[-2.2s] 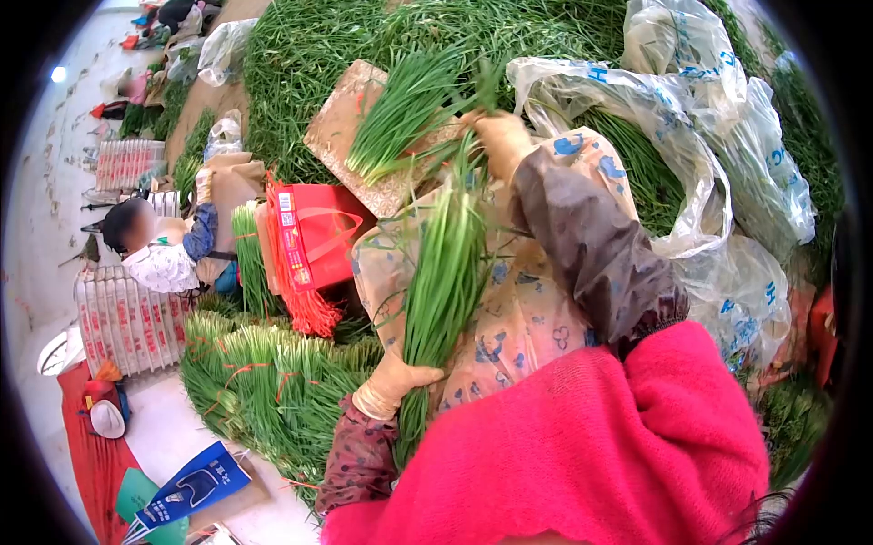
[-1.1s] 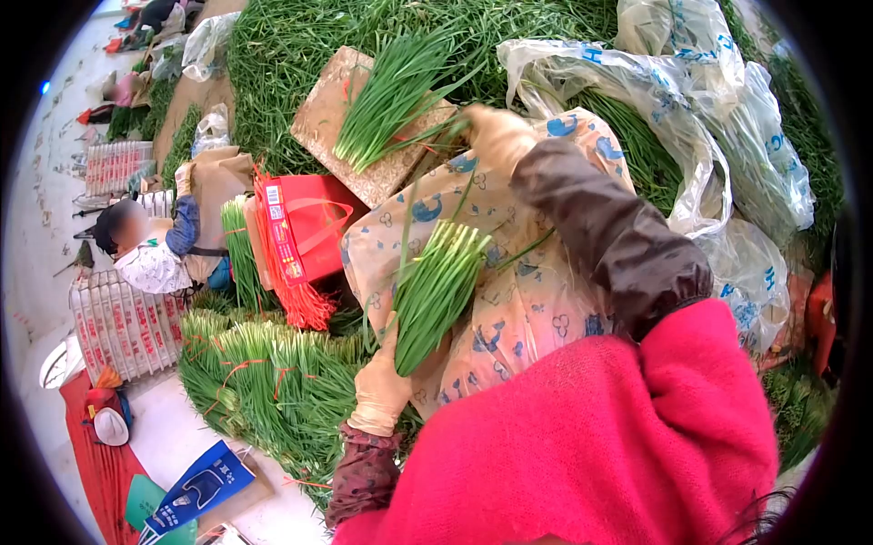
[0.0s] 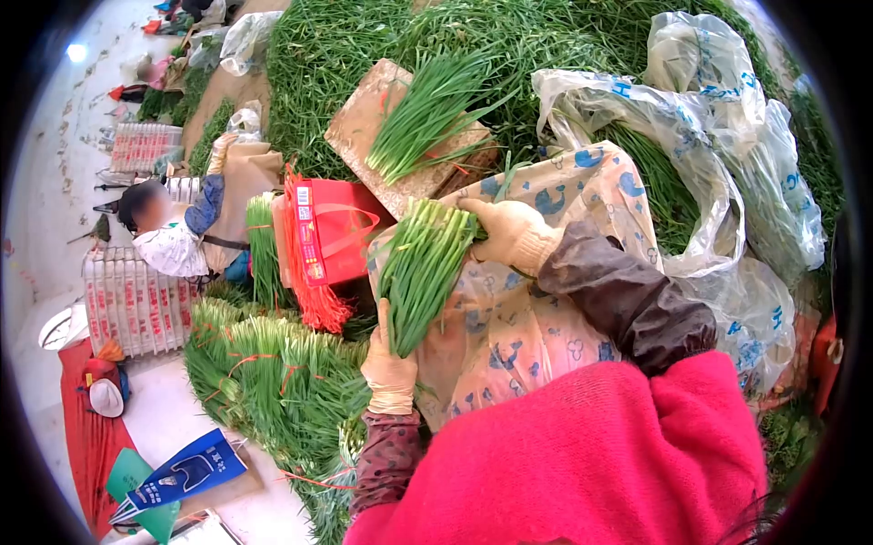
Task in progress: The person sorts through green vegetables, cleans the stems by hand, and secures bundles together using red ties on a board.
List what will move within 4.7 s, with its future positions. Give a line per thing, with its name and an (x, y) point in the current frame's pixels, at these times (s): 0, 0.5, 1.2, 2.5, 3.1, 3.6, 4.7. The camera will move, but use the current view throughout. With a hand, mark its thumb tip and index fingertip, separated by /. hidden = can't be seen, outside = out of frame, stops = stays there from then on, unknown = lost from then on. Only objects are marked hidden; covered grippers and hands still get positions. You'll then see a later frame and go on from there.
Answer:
bunch of green chives: (420, 277) (421, 280) (433, 282) (435, 293) (444, 290) (455, 290) (428, 295)
left hand: (408, 341)/(379, 303) (394, 347)/(381, 296) (401, 331)/(409, 281) (397, 330)/(415, 283) (395, 332)/(419, 290) (395, 338)/(416, 303) (373, 342)/(392, 307)
right hand: (472, 246)/(459, 202) (509, 151)/(507, 151) (458, 231)/(447, 215) (448, 259)/(439, 245) (450, 246)/(447, 227) (538, 126)/(527, 135) (511, 224)/(517, 225)

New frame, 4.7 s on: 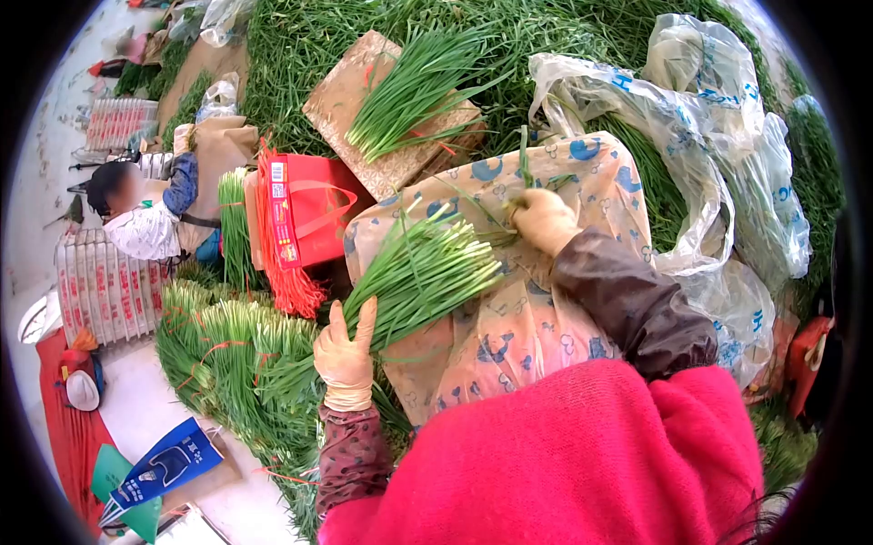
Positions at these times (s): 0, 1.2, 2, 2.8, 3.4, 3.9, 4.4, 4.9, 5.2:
bunch of green chives: (412, 283) (434, 286) (400, 269) (410, 268) (435, 282) (427, 279) (419, 277) (414, 261) (397, 264)
left hand: (352, 333)/(374, 296) (361, 327)/(394, 294) (406, 345)/(402, 321) (419, 349)/(415, 325) (429, 367)/(431, 329) (429, 363)/(429, 326) (429, 356)/(427, 324) (421, 347)/(429, 320) (412, 348)/(422, 320)
right hand: (502, 210)/(508, 212) (470, 159)/(475, 153) (449, 191)/(449, 178) (458, 143)/(460, 136) (449, 191)/(431, 172) (448, 205)/(458, 196) (452, 217)/(450, 187) (476, 124)/(469, 120) (571, 32)/(565, 31)

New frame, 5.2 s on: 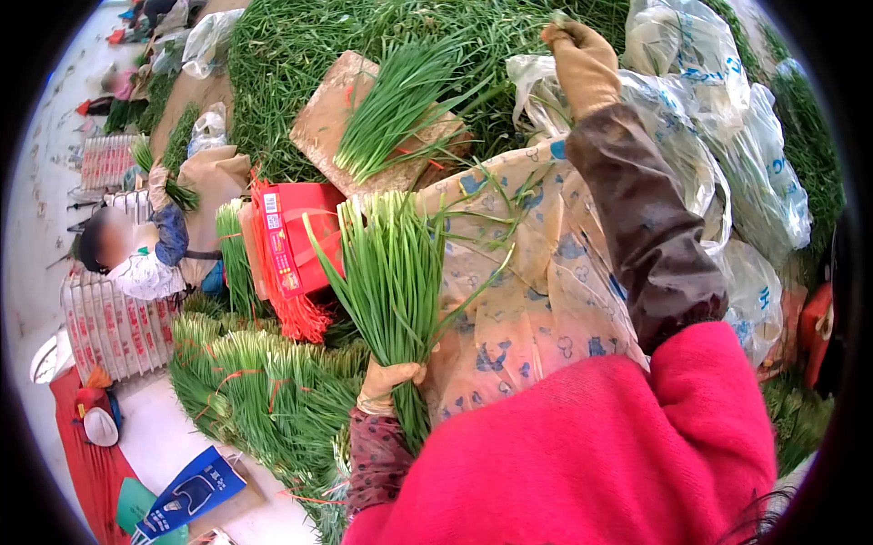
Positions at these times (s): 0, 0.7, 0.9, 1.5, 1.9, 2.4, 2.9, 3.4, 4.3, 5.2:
bunch of green chives: (393, 286) (404, 284) (410, 286) (401, 288) (400, 285) (401, 288) (410, 310) (402, 295) (446, 270) (491, 291)
left hand: (415, 367)/(423, 338) (423, 368)/(427, 335) (427, 372)/(433, 338) (420, 372)/(429, 341) (420, 367)/(434, 334) (420, 363)/(432, 327) (422, 362)/(435, 335) (416, 378)/(436, 349) (430, 348)/(420, 300) (475, 339)/(486, 289)
right hand: (541, 32)/(535, 32) (463, 214)/(438, 173) (473, 168)/(449, 161) (439, 245)/(399, 195) (439, 220)/(421, 188) (473, 91)/(471, 74) (408, 279)/(390, 277) (483, 41)/(485, 38) (464, 162)/(409, 192) (487, 155)/(470, 178)

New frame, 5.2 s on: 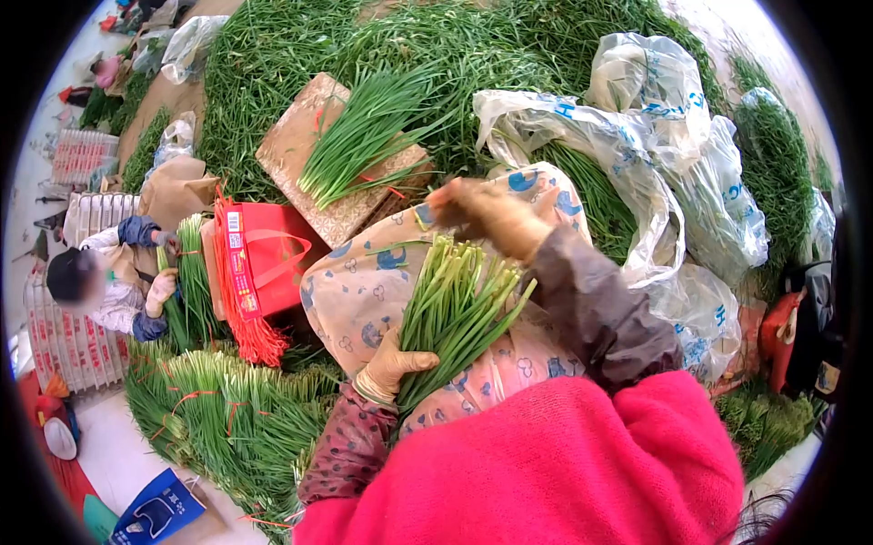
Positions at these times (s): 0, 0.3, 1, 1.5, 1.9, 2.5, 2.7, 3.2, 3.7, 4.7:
bunch of green chives: (450, 316) (437, 319) (434, 320) (441, 318) (436, 330) (427, 310) (428, 301) (438, 306) (425, 326) outside
left hand: (437, 362)/(445, 315) (437, 359)/(439, 314) (422, 358)/(428, 318) (407, 322)/(442, 320) (427, 357)/(432, 308) (429, 366)/(412, 307) (442, 352)/(390, 294) (442, 354)/(419, 301) (400, 322)/(397, 301) (359, 308)/(339, 286)
right hand: (452, 187)/(433, 207) (467, 272)/(466, 246) (534, 131)/(526, 138) outside (435, 263)/(436, 251) (502, 296)/(476, 217) (462, 307)/(435, 209) (418, 264)/(410, 240) (427, 272)/(409, 249) outside

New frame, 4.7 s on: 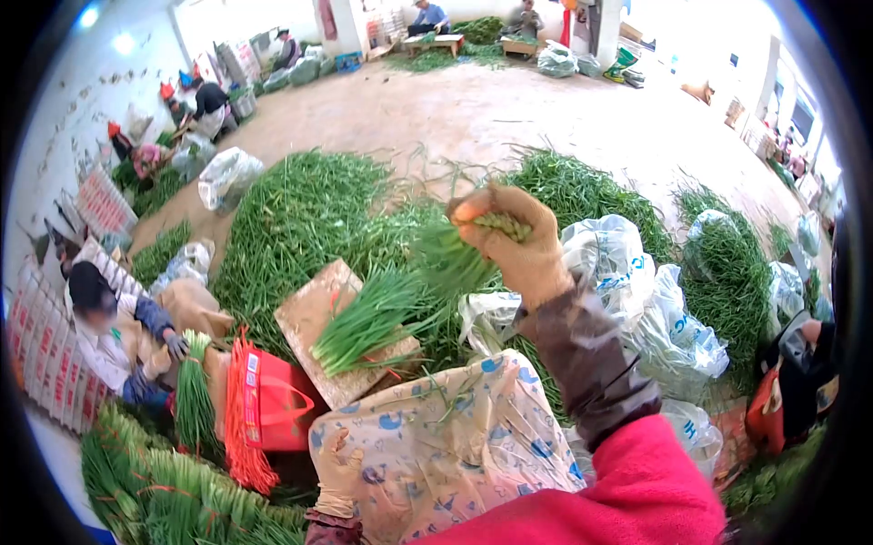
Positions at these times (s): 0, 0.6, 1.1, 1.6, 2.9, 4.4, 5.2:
bunch of green chives: (457, 252) (390, 436) (370, 433) (292, 393) (365, 322) (381, 308) (381, 308)
left hand: (365, 450)/(349, 432) (374, 459)/(374, 395) (319, 413)/(314, 377) (289, 379)/(244, 345) (372, 356)/(379, 354) (350, 359)/(332, 319) (362, 354)/(361, 299)
right hand: (459, 223)/(457, 209) (304, 411)/(292, 398) (323, 395)/(323, 345) (382, 412)/(349, 325) (362, 321)/(330, 312) (549, 398)/(554, 388) (540, 358)/(549, 336)

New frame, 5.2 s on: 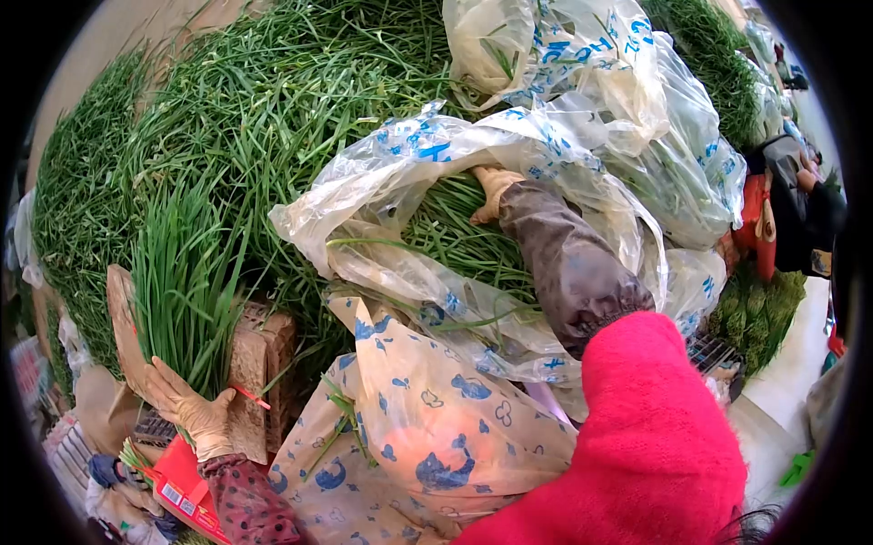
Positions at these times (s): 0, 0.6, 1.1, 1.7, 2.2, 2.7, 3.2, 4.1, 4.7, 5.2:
bunch of green chives: (464, 229) (480, 237) (476, 250) (503, 251) (495, 251) (480, 254) (486, 242) (494, 251) (607, 196) outside
left hand: (220, 395)/(149, 358) (444, 293)/(447, 246) (406, 198)/(394, 186) (465, 294)/(458, 214) (444, 286)/(451, 238) (449, 286)/(423, 232) (445, 295)/(401, 230) (450, 288)/(449, 244) (460, 325)/(461, 267) outside/(461, 508)
right hand: (477, 219)/(478, 167) (479, 231)/(475, 192) (485, 268)/(487, 233) (492, 297)/(494, 272) (516, 313)/(517, 251) (466, 282)/(435, 232) (464, 272)/(449, 237) (464, 277)/(449, 242) (702, 149)/(719, 108) unknown

